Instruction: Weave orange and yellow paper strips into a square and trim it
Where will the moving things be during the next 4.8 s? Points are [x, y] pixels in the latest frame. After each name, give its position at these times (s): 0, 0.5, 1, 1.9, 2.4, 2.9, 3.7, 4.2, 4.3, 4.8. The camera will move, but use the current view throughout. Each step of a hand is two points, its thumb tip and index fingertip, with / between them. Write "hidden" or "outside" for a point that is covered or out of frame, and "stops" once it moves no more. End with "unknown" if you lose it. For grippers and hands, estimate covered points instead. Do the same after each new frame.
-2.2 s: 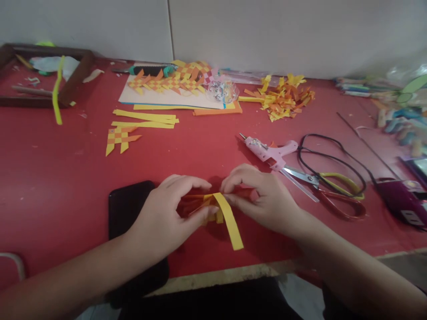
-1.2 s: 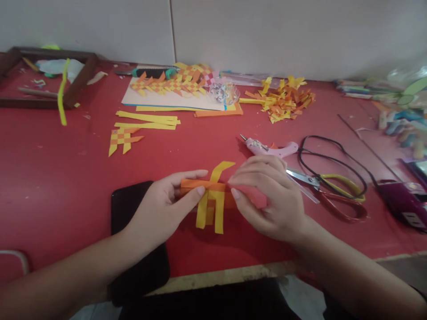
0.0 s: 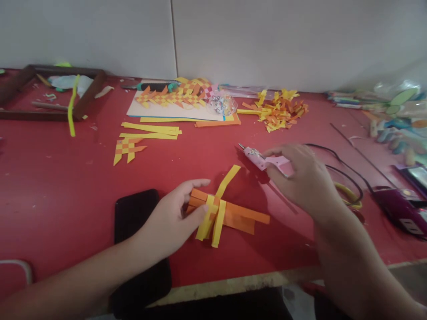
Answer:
orange and yellow paper strip weave: [213, 212] [200, 196] [213, 197] [212, 196] stops
pink hot glue gun: [263, 162] [265, 163] hidden hidden hidden [244, 187] [248, 182] [251, 179] [251, 178] [244, 178]
left hand: [208, 205]/[209, 183] [203, 217]/[206, 202] [228, 244]/[211, 203] [225, 243]/[218, 209] stops
right hand: [269, 166]/[262, 159] [281, 164]/[266, 155] unknown

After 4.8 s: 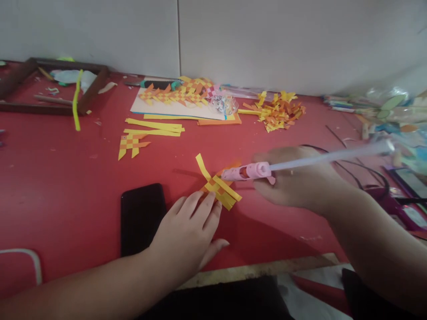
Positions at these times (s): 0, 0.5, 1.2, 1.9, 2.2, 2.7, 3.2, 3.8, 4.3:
orange and yellow paper strip weave: [216, 188] [216, 191] [217, 191] [212, 194] [214, 195] stops
pink hot glue gun: [247, 172] [269, 158] stops
left hand: [226, 236]/[220, 203] [225, 237]/[219, 205] [228, 238]/[229, 208] [227, 233]/[228, 209] [227, 233]/[226, 208] [229, 239]/[225, 212] stops
right hand: [262, 176]/[275, 178] [281, 162]/[275, 157] [241, 185]/[240, 183] [246, 188]/[225, 182] [233, 196]/[229, 197] [254, 189]/[242, 193] [254, 195]/[240, 200] [252, 197]/[235, 200] [252, 200]/[232, 202]

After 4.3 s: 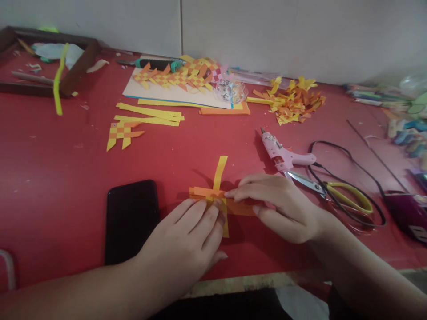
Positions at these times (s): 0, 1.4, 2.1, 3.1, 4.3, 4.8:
orange and yellow paper strip weave: [216, 199] [217, 199] [217, 200] [217, 200] [218, 205] [221, 221]
left hand: [227, 247]/[223, 218] [226, 245]/[223, 217] [227, 247]/[224, 217] [229, 249]/[220, 205] [227, 237]/[213, 194] [210, 215]/[210, 189]
right hand: [258, 205]/[235, 206] [256, 212]/[233, 211] [253, 214]/[230, 210] [248, 216]/[230, 214] [231, 194]/[229, 188] [227, 199]/[228, 204]

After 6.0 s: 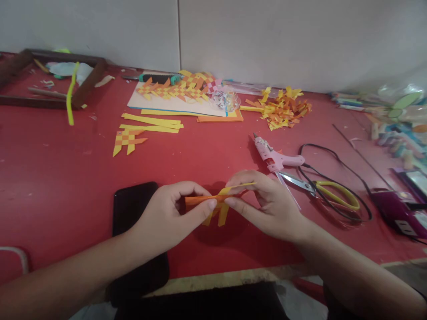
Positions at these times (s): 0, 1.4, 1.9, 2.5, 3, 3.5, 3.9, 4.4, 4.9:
orange and yellow paper strip weave: [218, 204] [204, 179] [206, 182] [207, 183] [207, 183] [207, 184] [207, 183] [203, 178] [218, 202]
pink hot glue gun: [272, 156] hidden [257, 187] [258, 187] [259, 186] [259, 187] [259, 187] [271, 159] [260, 155]
left hand: [215, 200]/[210, 207] [197, 175]/[193, 165] [202, 178]/[200, 171] [203, 178]/[203, 172] [203, 179]/[205, 170] [204, 180]/[207, 170] [203, 181]/[206, 170] [197, 173]/[198, 166] [213, 195]/[217, 186]

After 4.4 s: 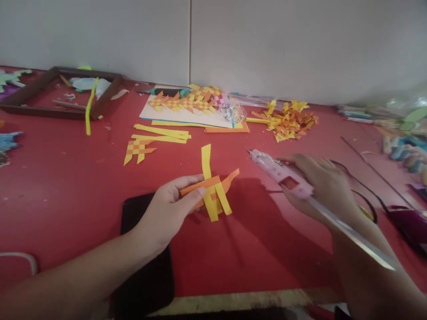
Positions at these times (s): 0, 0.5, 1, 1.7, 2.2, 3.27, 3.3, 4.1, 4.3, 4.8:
orange and yellow paper strip weave: [211, 190] [226, 216] [226, 218] [224, 217] [225, 216] [226, 226] [225, 224] [218, 212] [220, 213] [223, 219]
pink hot glue gun: [280, 173] [269, 170] stops
left hand: [206, 185]/[206, 177] [221, 208]/[224, 198] [225, 212]/[229, 202] [222, 207]/[229, 199] [224, 210]/[226, 196] [228, 223]/[224, 215] [227, 220]/[223, 214] [221, 201]/[210, 187] [223, 205]/[217, 186] [224, 214]/[228, 202]
right hand: [284, 180]/[278, 167] [271, 180]/[266, 162] [240, 213]/[233, 205] [233, 223]/[226, 221] [243, 268]/[229, 223] [230, 221]/[230, 217] [231, 219]/[231, 213] [228, 235]/[233, 215] [228, 226]/[230, 213] [235, 214]/[235, 213]

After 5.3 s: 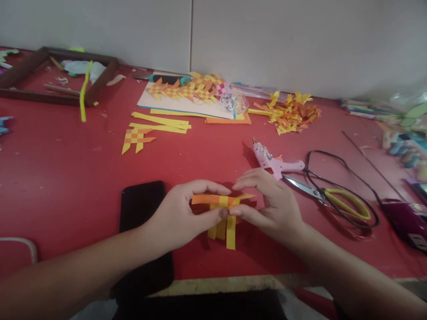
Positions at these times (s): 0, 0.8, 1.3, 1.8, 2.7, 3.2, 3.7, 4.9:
orange and yellow paper strip weave: [223, 212] [225, 210] [225, 212] [225, 196] [224, 187] [221, 187] stops
left hand: [229, 209]/[227, 195] [230, 212]/[229, 197] [226, 215]/[220, 204] [223, 191]/[224, 186] [227, 192]/[219, 192] [227, 189]/[222, 196] [229, 192]/[216, 198] [228, 192]/[223, 185]
right hand: [228, 204]/[234, 193] [234, 197]/[234, 202] [229, 208]/[232, 210] [240, 192]/[256, 161] [246, 179]/[256, 173] [234, 200]/[241, 204] [229, 210]/[231, 207] [236, 188]/[235, 182]

